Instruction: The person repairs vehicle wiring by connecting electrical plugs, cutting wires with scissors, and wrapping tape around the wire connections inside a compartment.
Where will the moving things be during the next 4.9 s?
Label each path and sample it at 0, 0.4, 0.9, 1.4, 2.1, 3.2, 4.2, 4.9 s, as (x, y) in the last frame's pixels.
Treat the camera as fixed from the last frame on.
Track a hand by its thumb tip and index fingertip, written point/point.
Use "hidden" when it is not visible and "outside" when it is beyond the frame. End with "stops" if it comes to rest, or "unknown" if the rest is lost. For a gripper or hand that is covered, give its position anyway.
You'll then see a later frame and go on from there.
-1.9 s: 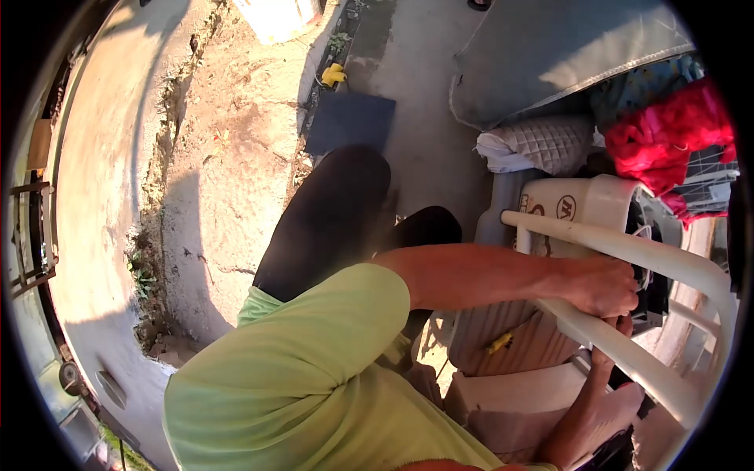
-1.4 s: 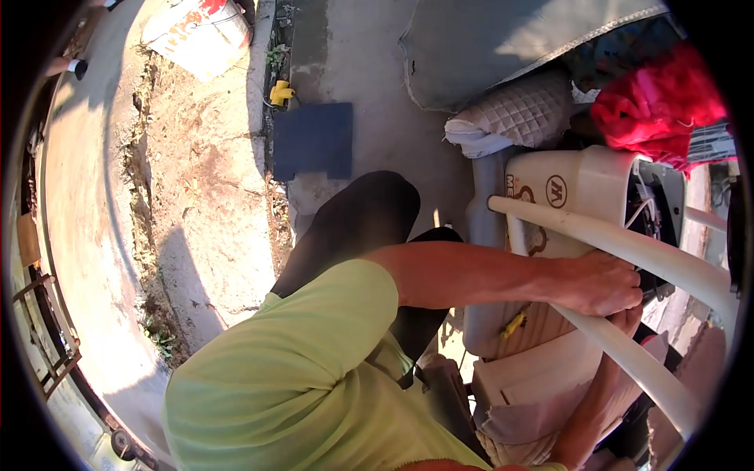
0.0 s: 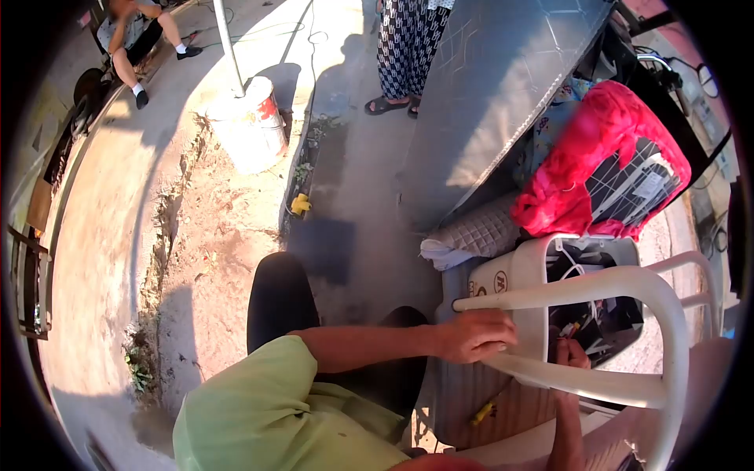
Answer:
wire bundle with plug connectors: (570, 331) (571, 332) (572, 332) (575, 333) (579, 341) (585, 335) (584, 353) (579, 353)
left hand: (497, 343)/(508, 338) (366, 314)/(356, 308) (357, 314)/(349, 314) (383, 288)/(378, 289) (593, 352)/(595, 344) (579, 322)/(575, 312) (593, 345)/(609, 346) (588, 344)/(600, 345)
right hand: (565, 341)/(562, 351) (560, 344)/(559, 346) (559, 345)/(559, 344) (556, 346)/(558, 344) (566, 358)/(567, 353) (589, 352)/(593, 341) (570, 355)/(580, 343) (565, 358)/(583, 335)

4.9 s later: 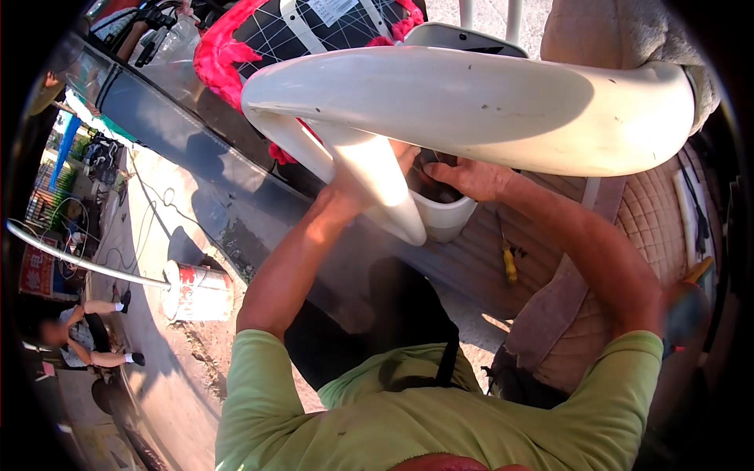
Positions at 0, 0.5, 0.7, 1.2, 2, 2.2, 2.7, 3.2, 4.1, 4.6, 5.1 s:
left hand: (410, 145)/(419, 131) (412, 144)/(413, 135) (407, 128)/(406, 124) (418, 137)/(414, 128) (417, 137)/(417, 116) (432, 137)/(424, 113) (386, 128)/(396, 127) (407, 142)/(404, 135) (409, 166)/(406, 156) (414, 165)/(414, 159) (406, 166)/(410, 159)
right hand: (430, 174)/(427, 139) (432, 176)/(428, 140) (435, 185)/(429, 151) (425, 164)/(425, 148) (426, 148)/(426, 130) (429, 156)/(429, 133) (468, 142)/(458, 134) (448, 157)/(444, 153) (449, 172)/(447, 160) (438, 171)/(443, 163) (438, 171)/(441, 163)

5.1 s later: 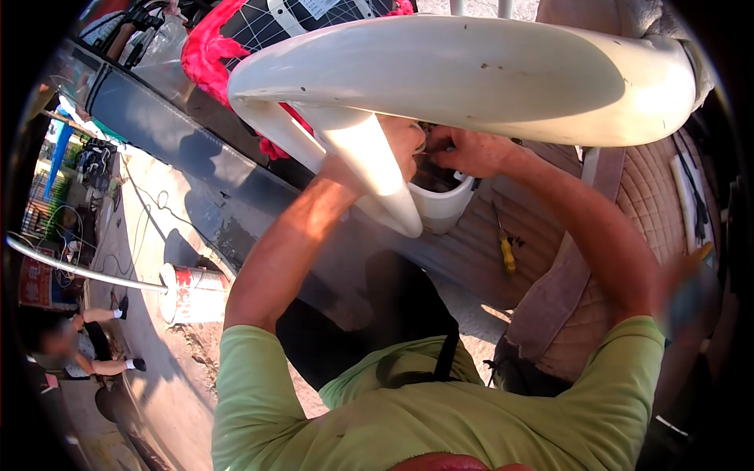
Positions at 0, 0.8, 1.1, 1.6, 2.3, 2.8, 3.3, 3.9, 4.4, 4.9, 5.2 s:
roll of black electrical tape: (419, 144) (413, 138) (415, 141) (418, 142) (414, 143) (407, 142) (410, 155) (417, 172) (422, 176) (428, 172) (431, 161)
left hand: (400, 156)/(403, 149) (418, 143)/(428, 103) (408, 145)/(430, 112) (412, 146)/(427, 119) (406, 157)/(417, 128) (406, 160)/(409, 126) (408, 173)/(415, 140) (406, 142)/(408, 137) (419, 153)/(414, 153) (413, 149)/(410, 150) (410, 147)/(410, 151)
right hand: (432, 160)/(435, 152) (436, 159)/(427, 144) (433, 157)/(426, 144) (437, 160)/(430, 151) (431, 154)/(429, 146) (432, 154)/(432, 148) (435, 150)/(434, 144) (434, 153)/(431, 148) (436, 154)/(432, 147) (429, 156)/(434, 151) (434, 182)/(447, 174)

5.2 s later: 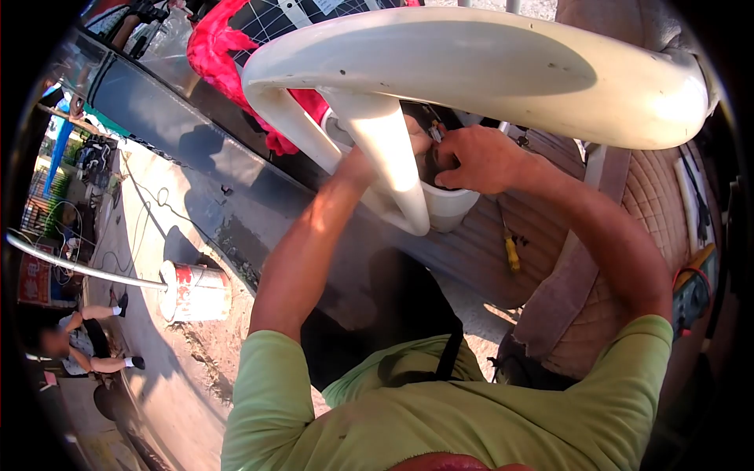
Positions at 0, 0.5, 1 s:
roll of black electrical tape: (442, 159) (464, 145) (479, 135)
right hand: (445, 180)/(458, 172) (466, 146)/(465, 129) (482, 134)/(478, 111)

